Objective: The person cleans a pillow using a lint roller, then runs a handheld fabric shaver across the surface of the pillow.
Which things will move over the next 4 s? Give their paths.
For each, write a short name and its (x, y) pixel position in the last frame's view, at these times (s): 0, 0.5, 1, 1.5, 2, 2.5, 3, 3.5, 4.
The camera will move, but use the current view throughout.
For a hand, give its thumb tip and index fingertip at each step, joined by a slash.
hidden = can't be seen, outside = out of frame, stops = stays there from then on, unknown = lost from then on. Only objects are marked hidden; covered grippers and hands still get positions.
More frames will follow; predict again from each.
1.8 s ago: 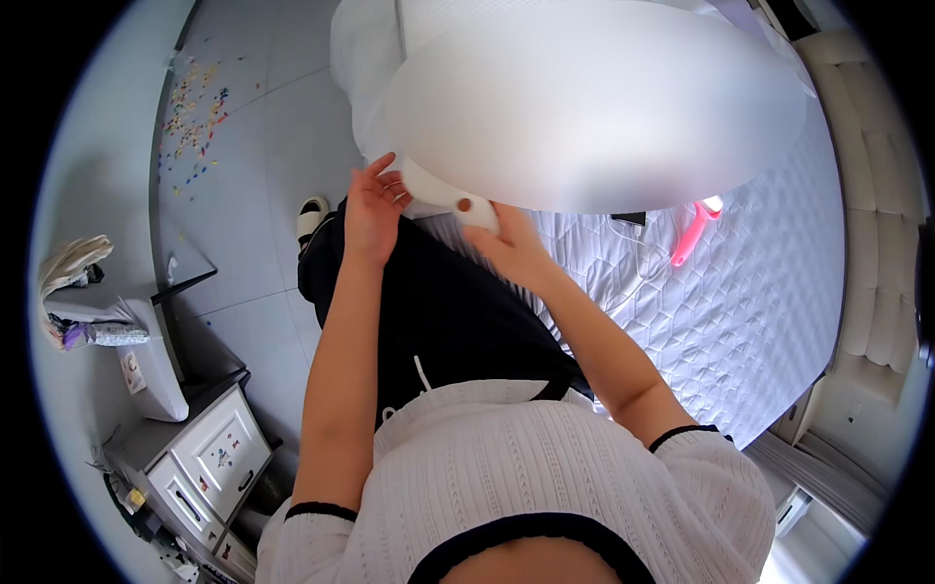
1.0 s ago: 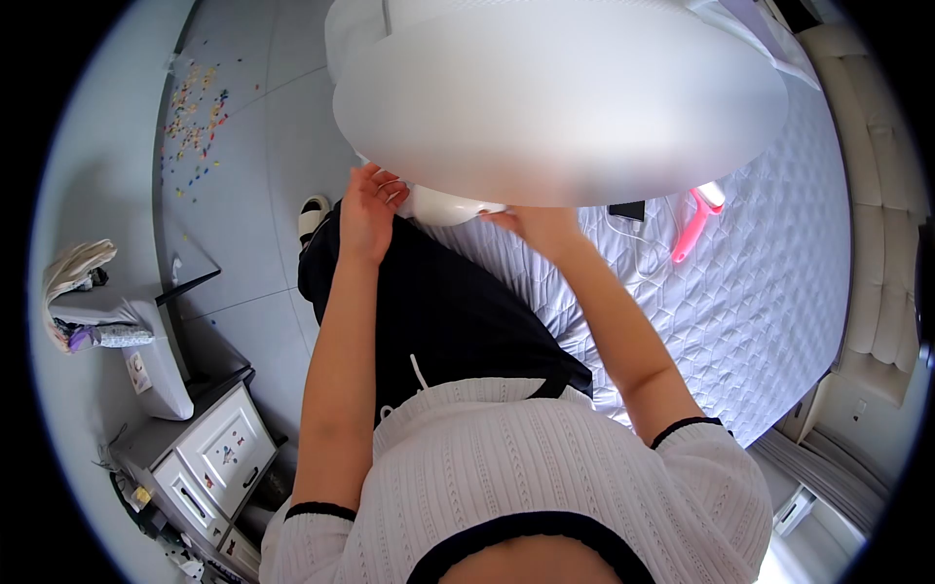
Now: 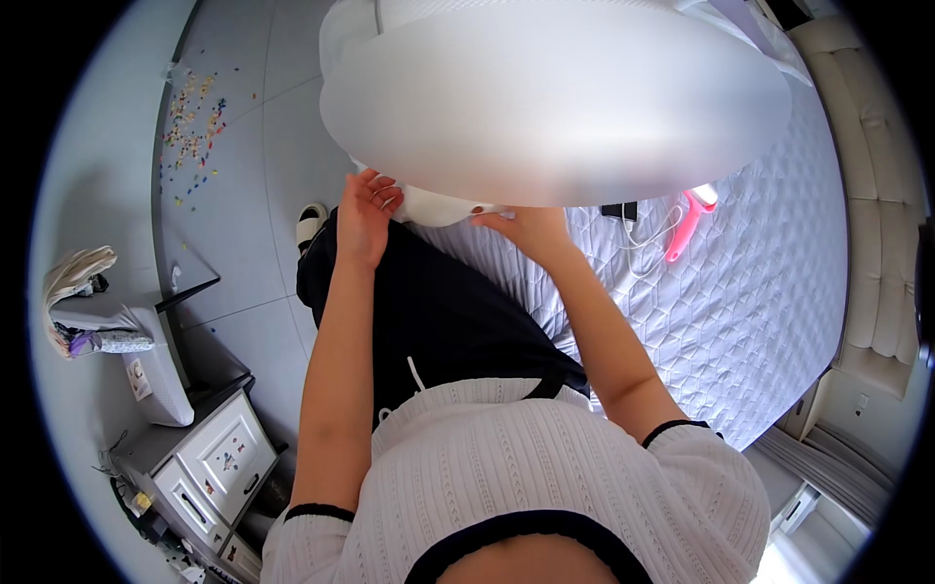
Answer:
white handheld fabric shaver: (459, 207) (536, 204) (548, 199) (467, 180) (633, 128) (473, 120) (623, 116) (419, 107) (598, 88)
right hand: (476, 222)/(489, 190) (539, 220)/(553, 195) (540, 201)/(549, 184) (457, 205)/(460, 188) (628, 137)/(616, 140) (468, 144)/(479, 134) (604, 147)/(643, 122) (435, 159)/(427, 106) (582, 121)/(613, 87)

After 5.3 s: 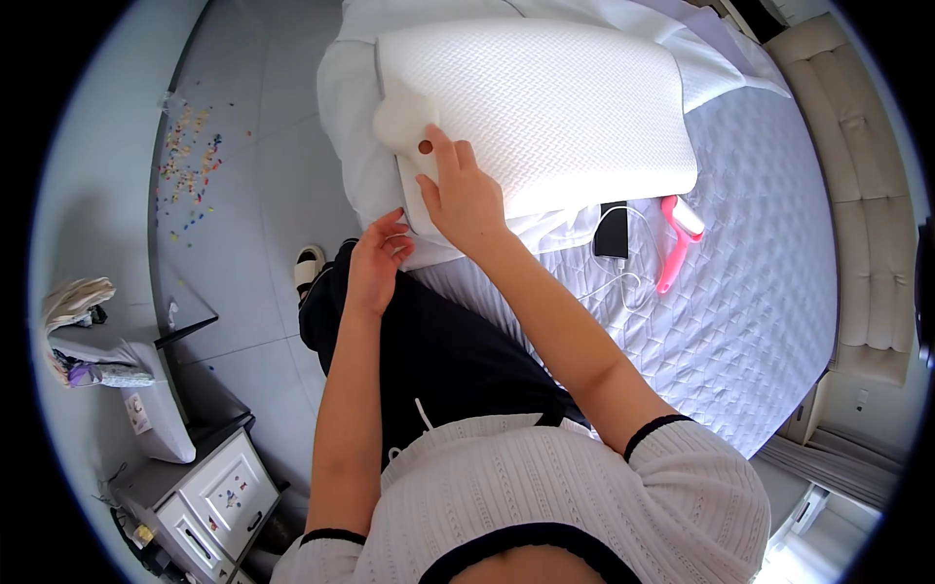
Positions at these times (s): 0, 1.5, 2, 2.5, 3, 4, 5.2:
white handheld fabric shaver: (415, 139) (574, 81) (454, 74) (511, 42) (494, 28) (456, 25) (378, 36)
left hand: (372, 225)/(399, 213) (476, 198)/(427, 144) (473, 197)/(428, 143) (468, 190)/(443, 90) (475, 197)/(441, 97) stops
right hand: (427, 181)/(440, 129) (556, 107)/(592, 81) (452, 115)/(468, 74) (500, 73)/(526, 39) (490, 56)/(506, 24) (466, 49)/(474, 23) (394, 56)/(394, 29)

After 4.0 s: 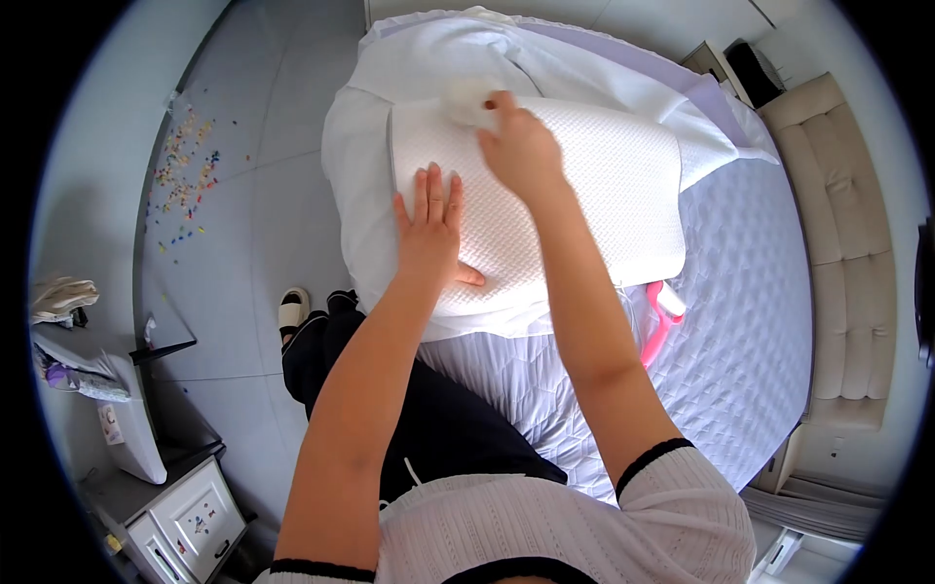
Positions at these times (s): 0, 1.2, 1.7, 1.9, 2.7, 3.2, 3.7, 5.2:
white handheld fabric shaver: (478, 105) (398, 105) (403, 87) (402, 92) (423, 96) (446, 107) (433, 117) (544, 115)
right hand: (485, 134)/(495, 105) (411, 130)/(414, 98) (410, 94)/(419, 76) (412, 103)/(416, 77) (436, 121)/(437, 89) (456, 137)/(460, 101) (448, 149)/(453, 109) (537, 143)/(559, 114)

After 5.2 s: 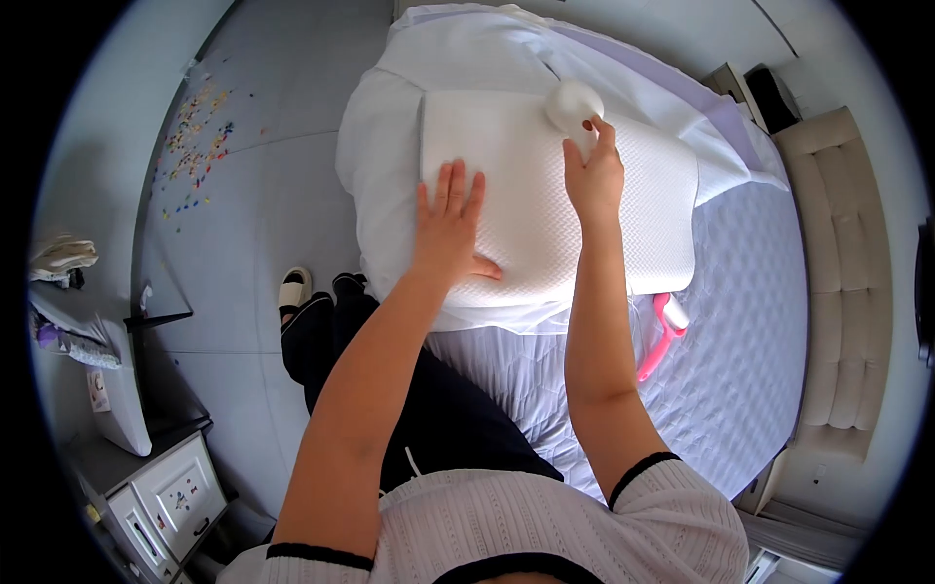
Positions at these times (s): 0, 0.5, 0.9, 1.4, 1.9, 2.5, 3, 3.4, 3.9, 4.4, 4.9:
white handheld fabric shaver: (579, 118) (465, 131) (599, 127) (588, 135) (580, 144) (580, 146) (563, 143) (493, 123) (644, 145) (539, 117) (548, 117)
right hand: (569, 145)/(593, 119) (474, 179)/(489, 135) (589, 153)/(615, 131) (578, 167)/(607, 141) (569, 178)/(600, 150) (567, 181)/(599, 154) (551, 179)/(582, 149) (490, 160)/(512, 121) (632, 165)/(655, 150) (533, 154)/(556, 118) (538, 151)/(561, 118)

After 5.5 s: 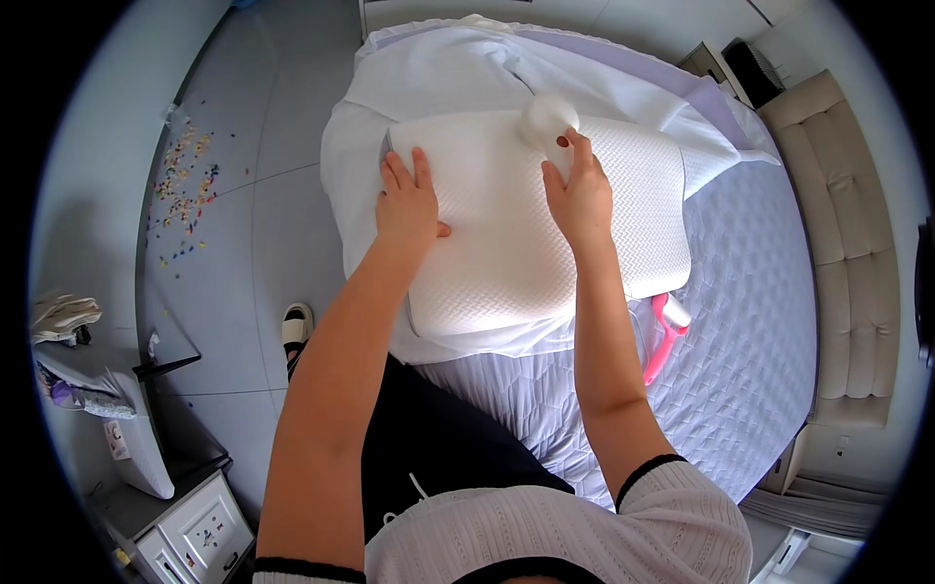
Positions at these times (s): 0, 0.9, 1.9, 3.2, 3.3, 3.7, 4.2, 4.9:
white handheld fabric shaver: (554, 133) (482, 108) (478, 114) (532, 134) (486, 145) (574, 121) (483, 118) (589, 143)
right hand: (547, 166)/(569, 134) (497, 128)/(500, 98) (490, 140)/(494, 109) (531, 169)/(548, 132) (494, 185)/(504, 140) (575, 150)/(589, 123) (494, 147)/(502, 114) (584, 174)/(599, 144)

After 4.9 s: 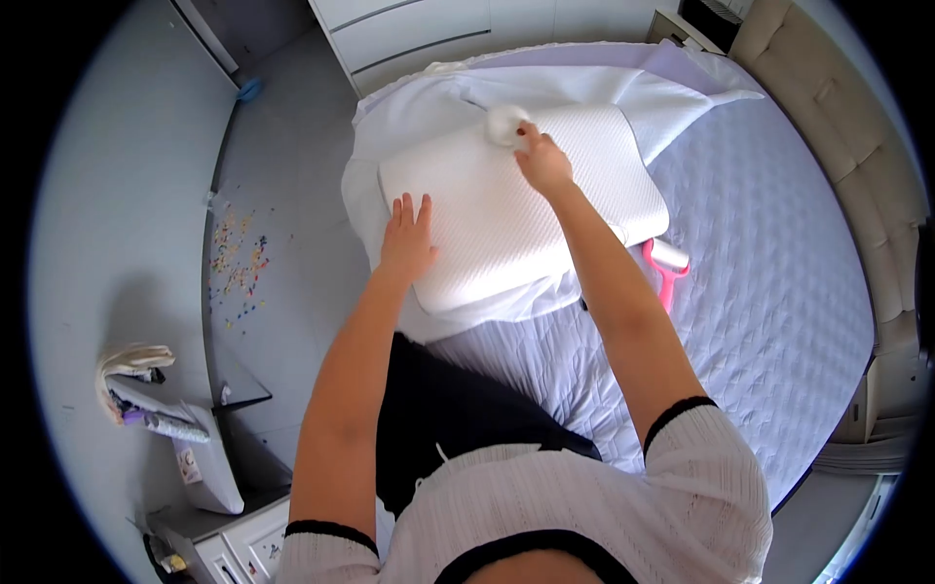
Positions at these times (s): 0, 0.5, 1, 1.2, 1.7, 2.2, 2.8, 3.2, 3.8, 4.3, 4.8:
white handheld fabric shaver: (513, 130) (529, 199) (608, 237) (621, 238) (606, 260) (550, 269) (602, 238) (515, 283) (557, 277) (562, 282) (607, 259)
white textured foam pillow: (519, 200) (519, 200) (519, 200) (519, 200) (519, 200) (517, 206) (466, 209) (480, 211) (473, 213) stops
left hand: (432, 252)/(423, 199) (433, 298)/(407, 233) (513, 290)/(501, 233) (488, 284)/(483, 244) (475, 274)/(467, 240) (436, 251)/(415, 251) (343, 261)/(317, 271) (456, 265)/(437, 236) (458, 270)/(443, 240) (447, 270)/(441, 241) (446, 269)/(438, 240)
right hand: (517, 154)/(522, 128) (537, 228)/(549, 202) (600, 266)/(622, 244) (610, 266)/(632, 247) (589, 293)/(613, 272) (546, 302)/(567, 272) (589, 266)/(610, 249) (517, 317)/(534, 286) (541, 307)/(565, 288) (545, 312)/(563, 295) (580, 279)/(599, 275)

